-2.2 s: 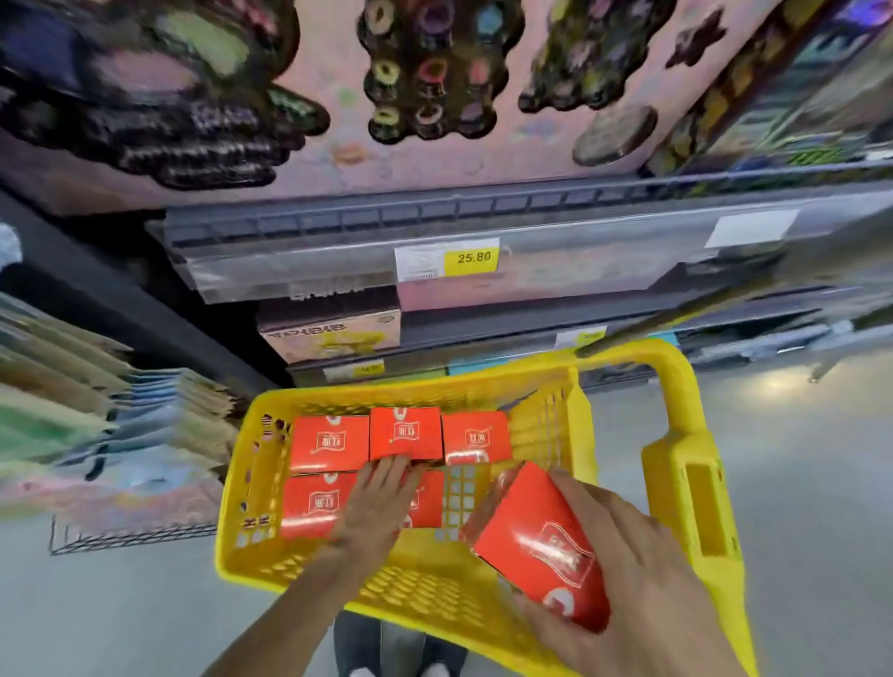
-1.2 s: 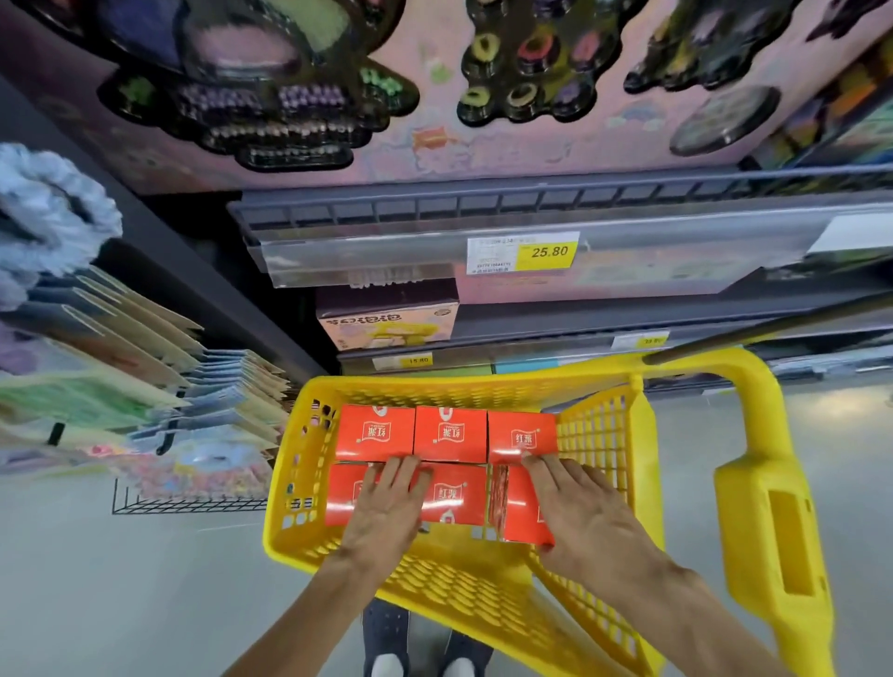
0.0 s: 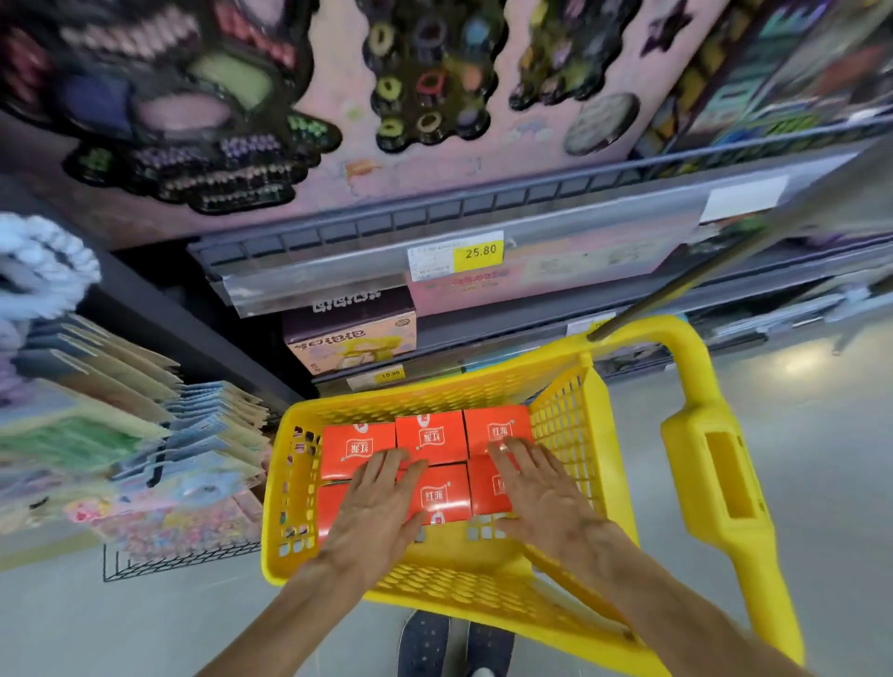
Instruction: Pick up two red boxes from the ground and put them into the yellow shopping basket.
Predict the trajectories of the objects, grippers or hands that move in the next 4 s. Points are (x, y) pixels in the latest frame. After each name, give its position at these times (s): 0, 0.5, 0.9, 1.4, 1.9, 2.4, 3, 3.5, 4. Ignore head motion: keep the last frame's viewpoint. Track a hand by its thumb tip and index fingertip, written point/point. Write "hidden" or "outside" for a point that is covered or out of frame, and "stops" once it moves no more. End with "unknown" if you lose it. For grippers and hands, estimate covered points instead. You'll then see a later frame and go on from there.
left hand: (427, 517)/(424, 463) outside unknown
right hand: (490, 519)/(491, 437) outside unknown

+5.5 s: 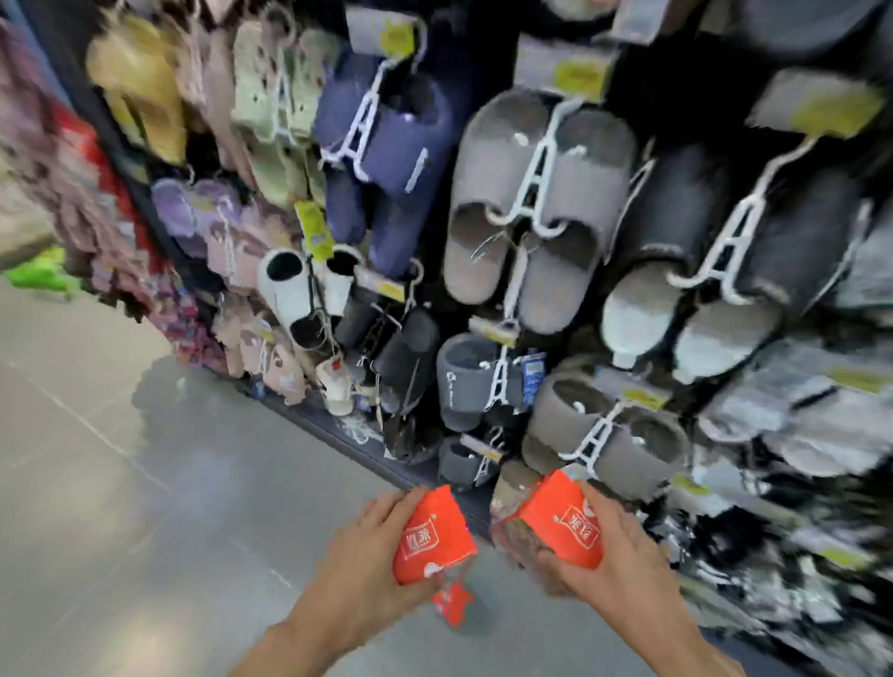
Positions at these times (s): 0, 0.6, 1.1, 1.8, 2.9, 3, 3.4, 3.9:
red box: (433, 537) outside hidden hidden hidden hidden hidden hidden
left hand: (449, 581)/(429, 491) outside unknown

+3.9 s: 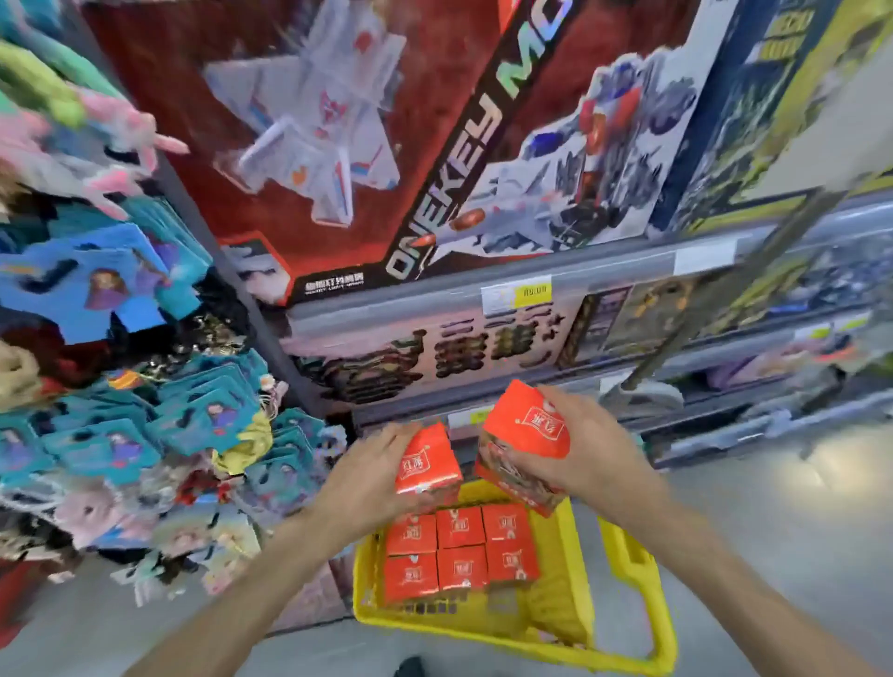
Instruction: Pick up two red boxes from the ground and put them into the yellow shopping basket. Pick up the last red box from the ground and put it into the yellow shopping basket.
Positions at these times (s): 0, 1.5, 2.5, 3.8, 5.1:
red box: (426, 469) (418, 514) hidden hidden hidden
red box: (523, 444) (457, 505) hidden hidden hidden
left hand: (447, 491)/(422, 418) (421, 536)/(419, 483) (617, 523)/(641, 447) outside outside
right hand: (508, 455)/(534, 386) (459, 526)/(451, 477) (661, 532)/(692, 479) outside outside

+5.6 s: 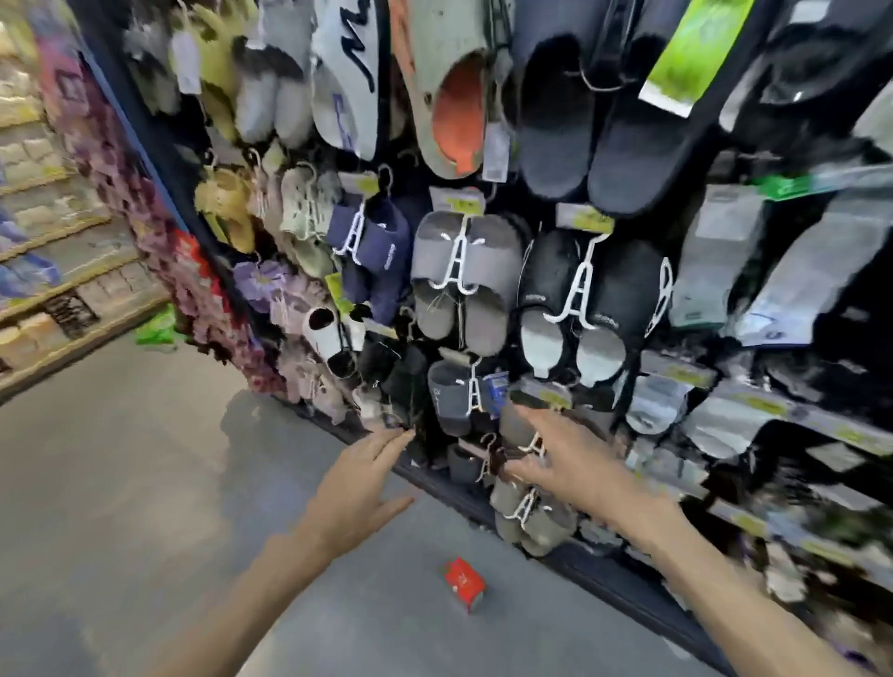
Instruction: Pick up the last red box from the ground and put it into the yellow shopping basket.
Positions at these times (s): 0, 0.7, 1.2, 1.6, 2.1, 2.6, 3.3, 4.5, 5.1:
red box: (465, 584) (465, 584) (461, 579) (476, 559) (573, 499) outside hidden hidden hidden
left hand: (420, 491)/(413, 430) (417, 539)/(416, 507) (419, 593)/(418, 565) (429, 544)/(433, 518) (486, 477)/(505, 441) outside unknown
right hand: (506, 458)/(517, 398) (456, 550)/(474, 525) (449, 591)/(471, 568) (462, 563)/(488, 541) (545, 503)/(602, 471) outside unknown

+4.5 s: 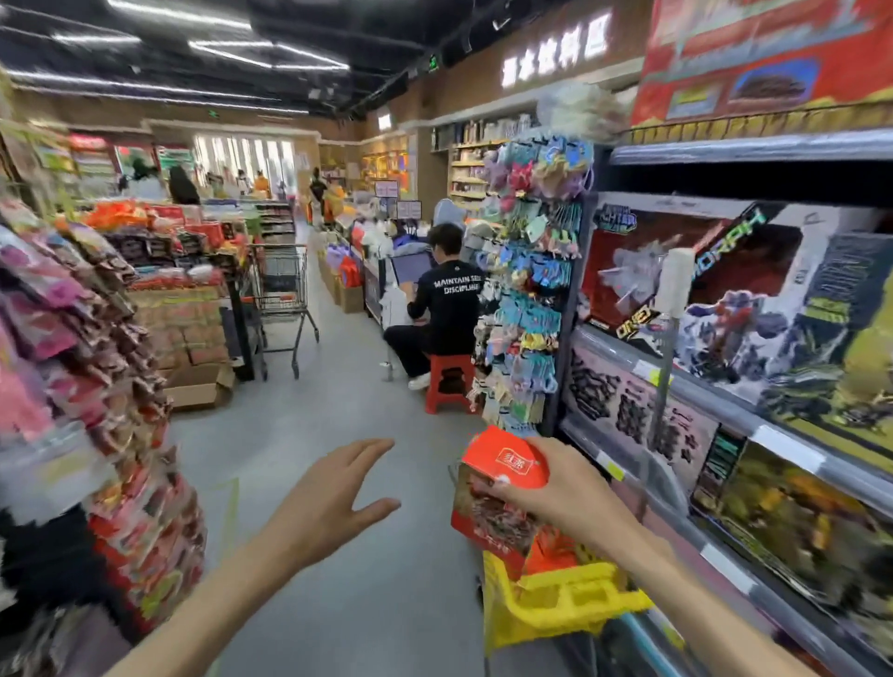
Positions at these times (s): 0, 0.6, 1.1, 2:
red box: (500, 498) (534, 400) (564, 478) (578, 532)
left hand: (400, 495)/(392, 436) (483, 398)/(494, 381) (513, 425)/(526, 416) (519, 480)/(532, 475)
right hand: (488, 485)/(509, 453) (521, 389)/(553, 390) (553, 467)/(588, 469) (565, 531)/(591, 517)

